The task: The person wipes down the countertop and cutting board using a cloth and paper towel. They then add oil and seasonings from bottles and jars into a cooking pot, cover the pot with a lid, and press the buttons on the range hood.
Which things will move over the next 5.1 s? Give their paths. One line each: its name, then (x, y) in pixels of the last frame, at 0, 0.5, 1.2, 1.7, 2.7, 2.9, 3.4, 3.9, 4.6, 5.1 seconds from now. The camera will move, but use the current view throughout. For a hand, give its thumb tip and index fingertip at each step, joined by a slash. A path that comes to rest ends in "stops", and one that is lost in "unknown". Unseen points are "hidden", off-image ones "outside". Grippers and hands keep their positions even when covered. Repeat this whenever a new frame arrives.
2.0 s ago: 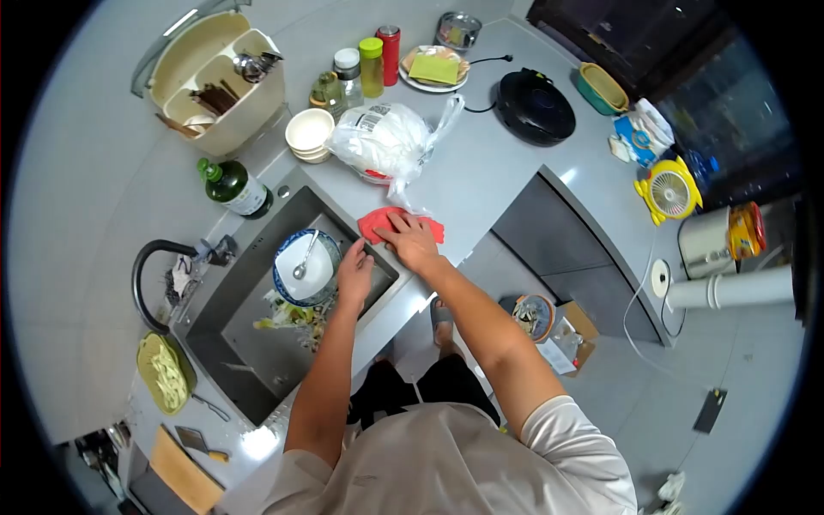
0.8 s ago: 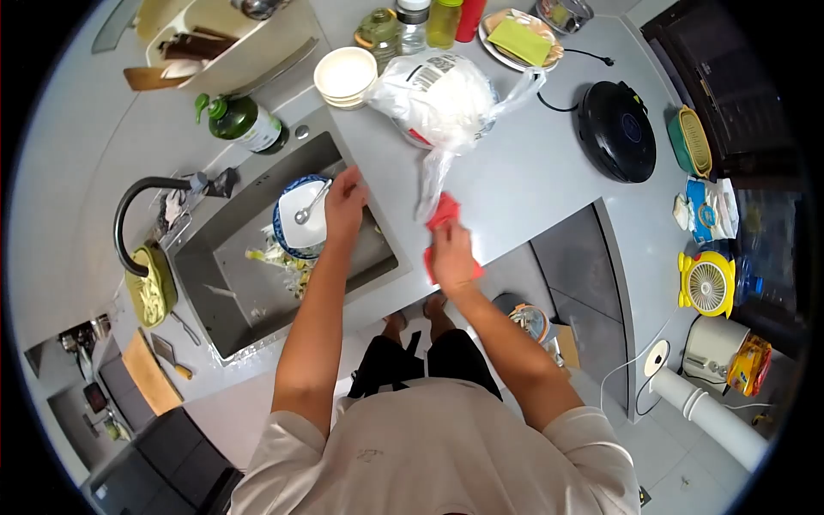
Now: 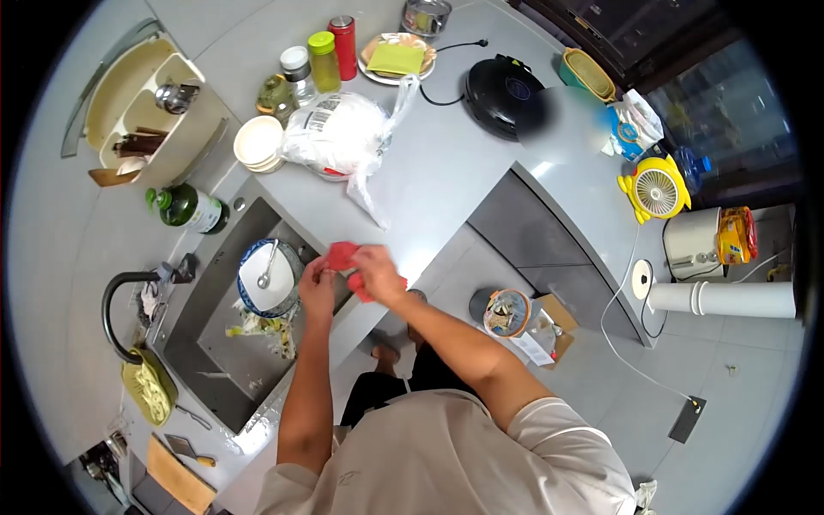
red cloth: (357, 269) (325, 245) (254, 448) (215, 471) (195, 465) (195, 465) (208, 453) (210, 431) stops
green colander basket of sliced vegetables: (149, 386) (149, 386) (149, 386) (149, 386) (134, 408) stops
metal peeler: (193, 416) (193, 416) (193, 416) (193, 416) (193, 416) (193, 416) (193, 416) (187, 406) (137, 337) (140, 331)
left hand: (329, 268)/(326, 255) (305, 312)/(299, 302) (266, 460)/(257, 455) (224, 479)/(219, 473) (148, 442)/(145, 435) (158, 434)/(155, 425) (202, 451)/(197, 438) (182, 432)/(178, 420) (150, 389)/(141, 375) (166, 449)/(163, 443)
right hand: (362, 265)/(359, 257) (345, 235)/(334, 228) (252, 432)/(247, 427) (198, 452)/(195, 445) (144, 423)/(145, 415) (160, 423)/(157, 414) (215, 457)/(207, 436) (191, 420)/(193, 412) (135, 341)/(131, 336) (139, 414)/(142, 407)

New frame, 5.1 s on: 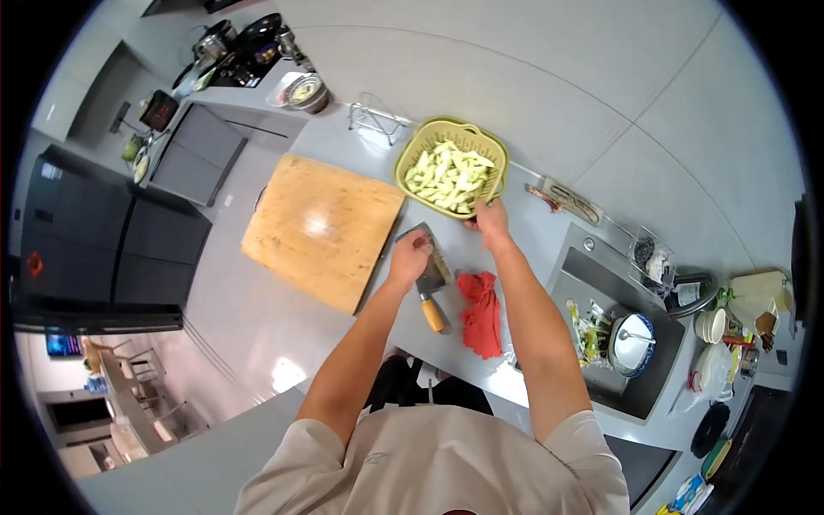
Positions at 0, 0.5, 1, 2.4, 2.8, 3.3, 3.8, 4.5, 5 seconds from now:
red cloth: (480, 313) (480, 313) (480, 313) (399, 205) (375, 164) (374, 156) (311, 140) (354, 126) (364, 120)
green colander basket of sliced vegetables: (451, 169) (430, 165) (523, 263) (541, 261) stops
metal wire rack: (377, 118) (377, 118) (377, 118) (377, 118) (376, 117) (330, 137) (298, 182) stops
left hand: (428, 248)/(424, 234) (378, 225)/(377, 217) (427, 272)/(432, 255) (352, 185)/(353, 171) (356, 118)/(355, 103) (304, 129)/(308, 129) (268, 186)/(274, 179) (300, 141)/(305, 138) (320, 141)/(334, 130)
right hand: (474, 197)/(477, 198) (446, 205)/(448, 199) (518, 308)/(523, 302) (404, 197)/(411, 184) (378, 155)/(385, 145) (377, 146)/(386, 137) (312, 130)/(318, 120) (353, 122)/(360, 110) (355, 127)/(352, 116)

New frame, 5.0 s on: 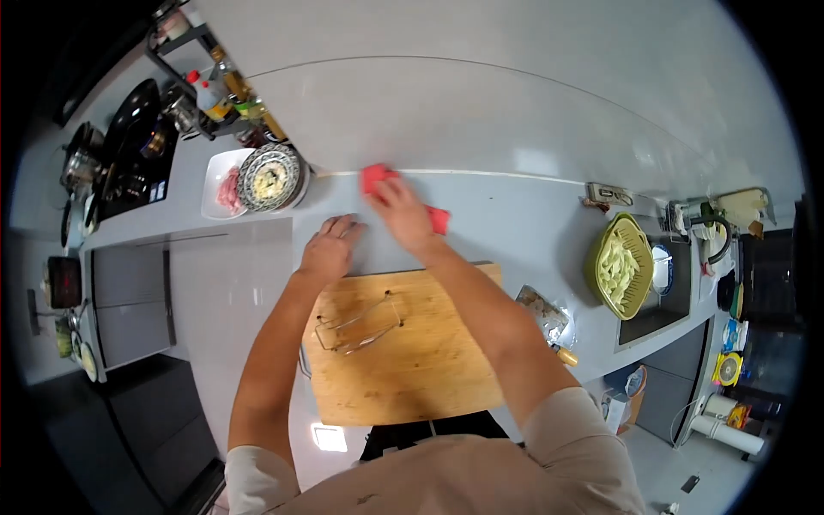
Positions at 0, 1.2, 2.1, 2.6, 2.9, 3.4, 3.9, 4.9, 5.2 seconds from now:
red cloth: (399, 197) (509, 237) (508, 212) (550, 253) (550, 253) (550, 253) (550, 253) (568, 246) (562, 248)
metal wire rack: (359, 323) (359, 323) (359, 323) (359, 321) (366, 305) (415, 190) (511, 198) (546, 197) (546, 197)
left hand: (346, 251)/(359, 226) (363, 255)/(367, 241) (377, 247)/(382, 235) (321, 364)/(316, 316) (350, 338)/(332, 302) (396, 213)/(384, 178) (489, 216)/(488, 184) (532, 232)/(538, 219) (487, 266)/(493, 251)
right hand: (386, 210)/(372, 196) (497, 249)/(492, 245) (497, 216)/(498, 191) (434, 307)/(422, 269) (397, 329)/(388, 289) (443, 215)/(449, 177) (531, 224)/(541, 196) (566, 258)/(577, 245) (543, 292)/(545, 283)

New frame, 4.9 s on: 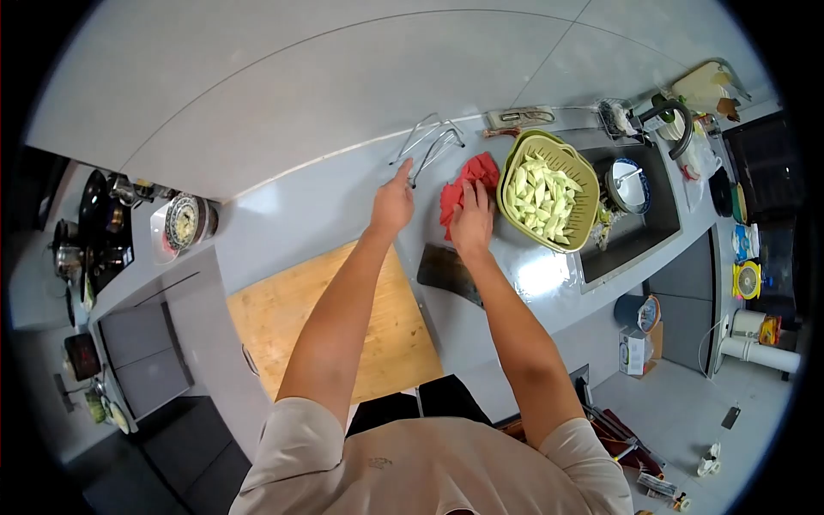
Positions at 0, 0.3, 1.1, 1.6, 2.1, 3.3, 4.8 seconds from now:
wooden cutting board: (335, 324) (335, 324) (333, 328) (335, 325) (295, 320) (359, 379) (305, 312)
left hand: (406, 187)/(412, 171) (360, 236)/(362, 220) (255, 375)/(244, 364) (241, 354)/(253, 360) (185, 383)/(186, 401) (287, 443)/(268, 430) (253, 368)/(250, 363)
right hand: (461, 202)/(468, 183) (438, 247)/(434, 236) (412, 332)/(417, 323) (410, 324)/(417, 312) (395, 321)/(401, 314) (437, 405)/(424, 375) (367, 342)/(372, 330)

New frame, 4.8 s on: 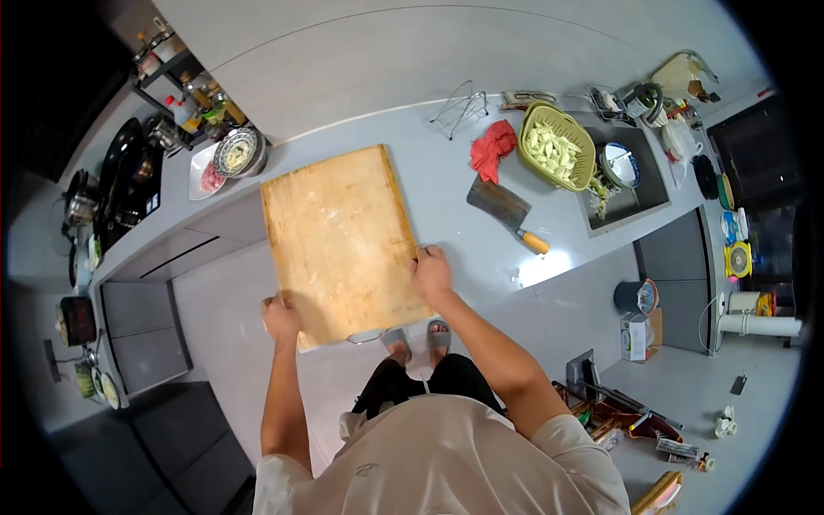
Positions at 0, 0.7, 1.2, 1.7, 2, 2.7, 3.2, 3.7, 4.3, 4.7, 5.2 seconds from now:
red cloth: (492, 149) (492, 149) (492, 149) (492, 142) (437, 168) (455, 220) (533, 220) (562, 213) (580, 204) (545, 202) (551, 157)
green colander basket of sliced vegetables: (556, 147) (556, 147) (556, 147) (556, 147) (556, 147) (556, 147) (556, 147) (556, 147) (534, 151) (464, 198) (456, 196)
cleaver with wooden handle: (503, 211) (474, 213) (370, 204) (356, 210) stops
left hand: (286, 298)/(284, 294) (476, 228)/(478, 233) (372, 225)/(370, 223) (399, 210)/(395, 198) (410, 230)/(407, 219) (423, 250)/(424, 239) (466, 258)/(468, 249) (536, 205)/(529, 205) (527, 175)/(516, 173) (445, 220)/(433, 215) (528, 183)/(527, 162)
right hand: (412, 260)/(416, 250) (481, 253)/(487, 242) (385, 240)/(390, 227) (481, 152)/(492, 138) (428, 182)/(427, 166) (448, 246)/(436, 230) (528, 247)/(523, 231) (561, 226)/(558, 214) (572, 214)/(575, 205) (530, 220)/(534, 210) (549, 170)/(546, 159)

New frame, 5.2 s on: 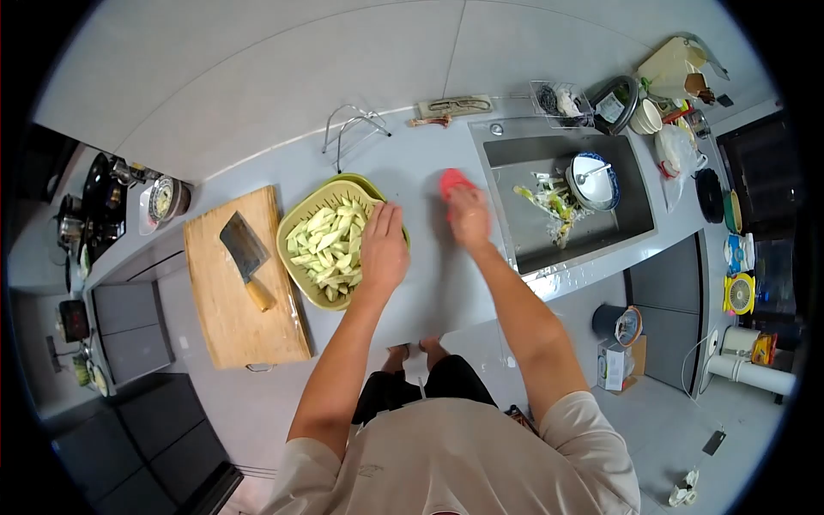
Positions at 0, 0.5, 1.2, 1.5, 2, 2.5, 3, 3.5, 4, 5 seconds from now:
red cloth: (456, 188) (475, 164) (494, 216) (535, 242) (548, 271) (549, 217) (491, 232) stops
green colander basket of sliced vegetables: (336, 242) (336, 242) (336, 242) (336, 242) (336, 242) (336, 242) (340, 239) (410, 196) (421, 179) (421, 179)
wooden cutting board: (245, 279) (245, 279) (245, 279) (245, 279) (245, 279) (245, 279) (245, 279) (245, 279) (243, 287) (276, 247)
left hand: (396, 233)/(396, 207) (401, 211)/(396, 194) (451, 250)/(455, 231) (462, 280)/(470, 262) (505, 295)/(516, 277) (498, 282)/(499, 262) (328, 307)/(309, 299) (373, 244)/(362, 228) (293, 290)/(282, 277) (214, 298)/(216, 291)
right hand: (455, 204)/(449, 191) (476, 176)/(474, 158) (486, 232)/(488, 216) (526, 265)/(532, 245) (556, 290)/(553, 278) (559, 230)/(559, 219) (416, 233)/(421, 215) (460, 213)/(464, 207) (365, 278)/(360, 267) (314, 275)/(316, 269)

